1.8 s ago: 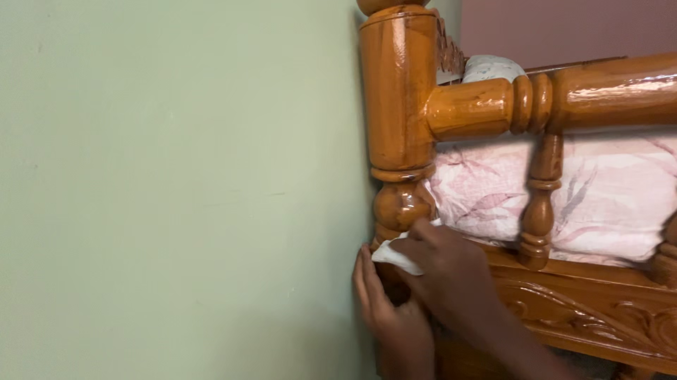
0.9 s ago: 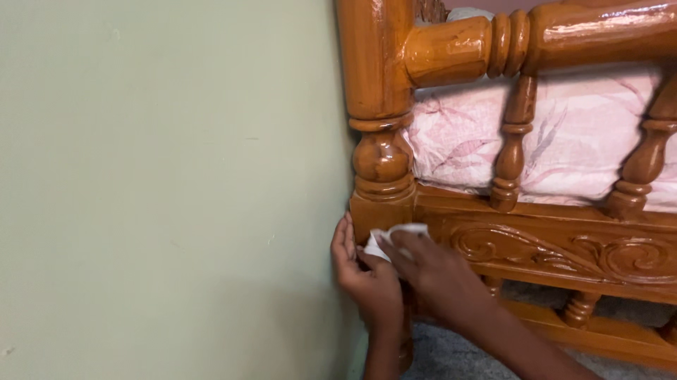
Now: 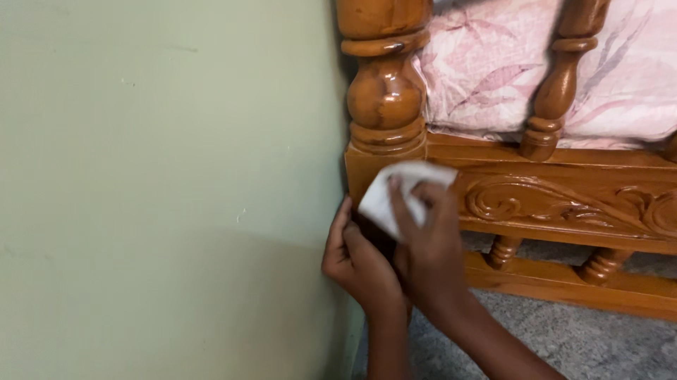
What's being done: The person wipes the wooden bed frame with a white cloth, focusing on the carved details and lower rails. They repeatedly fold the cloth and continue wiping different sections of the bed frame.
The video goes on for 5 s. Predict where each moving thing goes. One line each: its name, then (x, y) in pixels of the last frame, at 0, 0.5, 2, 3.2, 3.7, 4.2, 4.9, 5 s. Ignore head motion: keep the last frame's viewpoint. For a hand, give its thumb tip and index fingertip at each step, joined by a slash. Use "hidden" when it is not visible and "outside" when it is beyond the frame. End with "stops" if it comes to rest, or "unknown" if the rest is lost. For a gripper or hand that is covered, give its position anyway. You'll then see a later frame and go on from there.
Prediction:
white cloth: (400, 196) (405, 262) (439, 267) (398, 258) (406, 261) (440, 251) (415, 227) (417, 227)
left hand: (347, 225)/(347, 197) (362, 242)/(358, 229) (371, 237)/(370, 247) (373, 241)/(374, 261) (376, 236)/(378, 252) (391, 241)/(380, 255) stops
right hand: (405, 232)/(393, 185) (424, 292)/(395, 260) (437, 297)/(416, 264) (360, 309)/(355, 278) (343, 283)/(339, 267) (447, 275)/(429, 251) (417, 237)/(422, 232) (421, 241)/(428, 238)

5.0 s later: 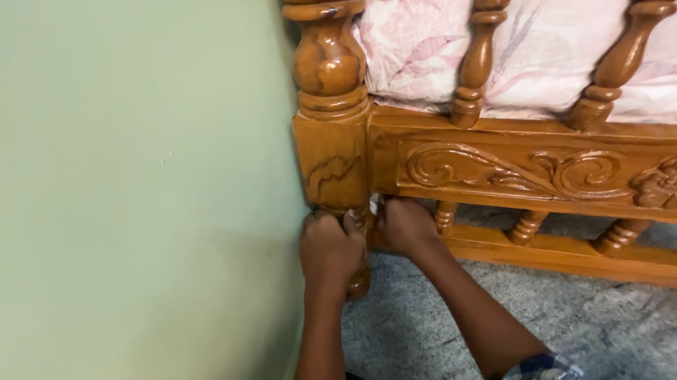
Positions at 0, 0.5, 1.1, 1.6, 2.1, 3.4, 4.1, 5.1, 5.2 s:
white cloth: (377, 204) (385, 202) (383, 249) (418, 301) (476, 276) (478, 266) (519, 285) (551, 248) (568, 247)
left hand: (349, 214)/(335, 225) (352, 212)/(336, 227) (350, 213)/(335, 226) (371, 226)/(351, 247) (449, 232)/(443, 255) (481, 250)/(456, 227) (503, 274)/(479, 237) (509, 260)/(503, 229) (498, 252)/(489, 223)
right hand: (380, 217)/(388, 214) (394, 195)/(396, 191) (378, 268)/(372, 252) (440, 271)/(422, 276) (507, 287)/(504, 278) (537, 272)/(527, 270) (573, 264)/(566, 266) (496, 292)/(535, 242) (515, 278)/(549, 230)

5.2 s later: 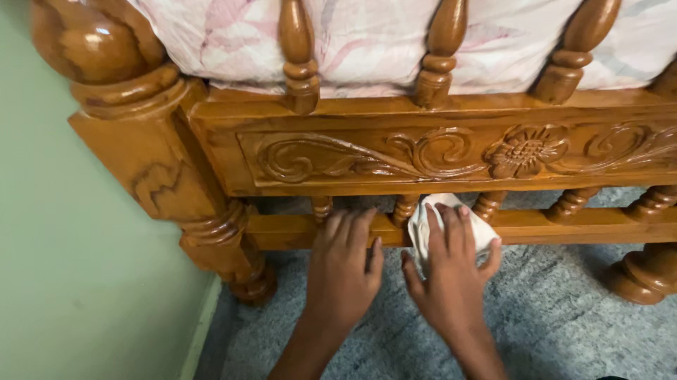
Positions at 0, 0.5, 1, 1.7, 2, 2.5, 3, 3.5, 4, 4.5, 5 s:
white cloth: (450, 225) (433, 231) (470, 234) (491, 243) (526, 233) (609, 237) (582, 227) (605, 220) (622, 230) (666, 236) (635, 225)
left hand: (379, 240)/(368, 209) (390, 255)/(384, 218) (390, 268)/(384, 217) (410, 262)/(402, 231) (459, 290)/(468, 253) (454, 275)/(443, 235) (497, 239)/(467, 210) (519, 200)/(486, 174) (486, 220)/(461, 185) (508, 210)/(469, 184) (498, 216)/(454, 227)
right hand: (404, 262)/(432, 209) (415, 265)/(421, 221) (458, 252)/(469, 222) (491, 244)/(507, 217) (518, 253)/(527, 220) (588, 240)/(614, 224) (566, 237)/(586, 210) (585, 234)/(598, 210) (614, 236)/(624, 217) (673, 232)/outside (641, 220)/(642, 207)

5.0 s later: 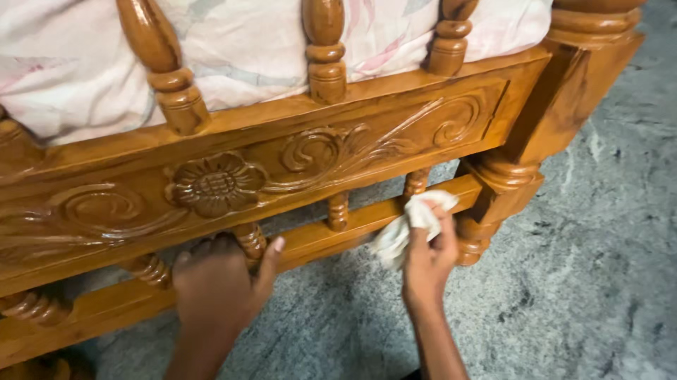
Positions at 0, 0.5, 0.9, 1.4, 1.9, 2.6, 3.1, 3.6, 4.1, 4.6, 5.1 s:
white cloth: (415, 223) (465, 206) (450, 238) (454, 232) (403, 242) (328, 258) (304, 271) (372, 248) (296, 266) (184, 317) (192, 333)
left hand: (279, 247)/(236, 271) (293, 260)/(235, 258) (291, 260)/(236, 255) (290, 258)/(234, 246) (291, 260)/(235, 245) (292, 258)/(237, 238) (295, 267)/(233, 251) (286, 263)/(225, 255) (203, 343)/(194, 302) (125, 328)/(151, 312) (144, 344)/(160, 323)
right hand: (416, 217)/(418, 203) (456, 209)/(469, 191) (464, 230)/(460, 222) (467, 223)/(462, 216) (442, 218)/(432, 201) (349, 231)/(319, 223) (328, 250)/(306, 236) (393, 238)/(374, 213) (320, 243)/(288, 229) (205, 299)/(175, 301) (213, 356)/(202, 355)

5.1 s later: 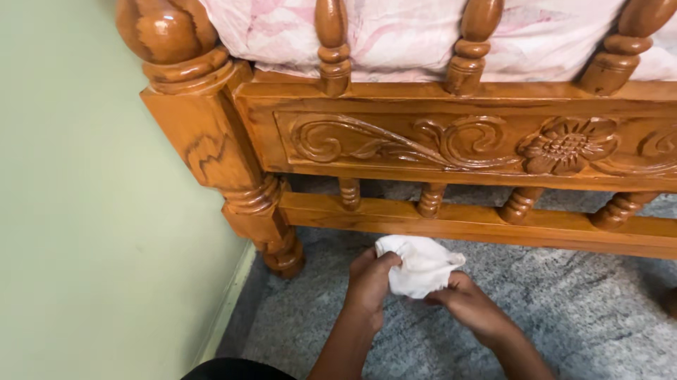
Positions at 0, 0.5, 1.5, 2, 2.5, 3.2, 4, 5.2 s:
white cloth: (419, 265) (421, 281) (422, 275) (451, 292) (436, 276) (438, 299) (439, 283) (442, 272)
left hand: (396, 258)/(401, 248) (394, 269)/(403, 258) (403, 263)/(392, 249) (448, 290)/(428, 247) (420, 255)/(422, 260) (422, 267)/(419, 271) (423, 271)/(415, 269) (386, 242)/(410, 235)
right hand: (426, 290)/(412, 286) (443, 273)/(439, 256) (460, 277)/(451, 267) (462, 263)/(452, 265) (463, 248)/(455, 258) (444, 268)/(441, 273) (453, 264)/(448, 258) (471, 265)/(455, 259)

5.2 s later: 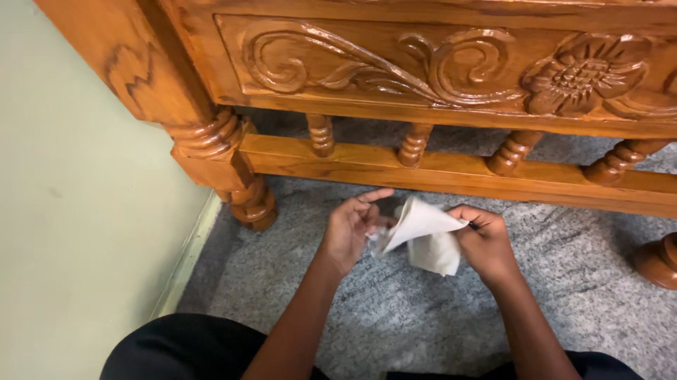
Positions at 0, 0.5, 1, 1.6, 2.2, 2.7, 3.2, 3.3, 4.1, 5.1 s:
white cloth: (422, 234) (415, 244) (399, 241) (469, 231) (413, 230) (334, 218) (295, 196) (344, 206) (461, 216) (500, 176)
left hand: (363, 200)/(390, 193) (399, 214)/(388, 204) (377, 201)/(377, 219) (362, 192)/(367, 196) (377, 201)/(402, 199) (304, 196)/(322, 184) (295, 198)/(286, 188) (336, 208)/(335, 197) (395, 207)/(393, 210) (386, 201)/(373, 160)
right hand: (453, 227)/(437, 221) (436, 232)/(426, 213) (432, 222)/(431, 231) (504, 212)/(494, 197) (426, 235)/(418, 205) (494, 202)/(481, 200) (485, 208)/(476, 219) (475, 212)/(472, 219) (487, 205)/(485, 191) (426, 169)/(429, 158)

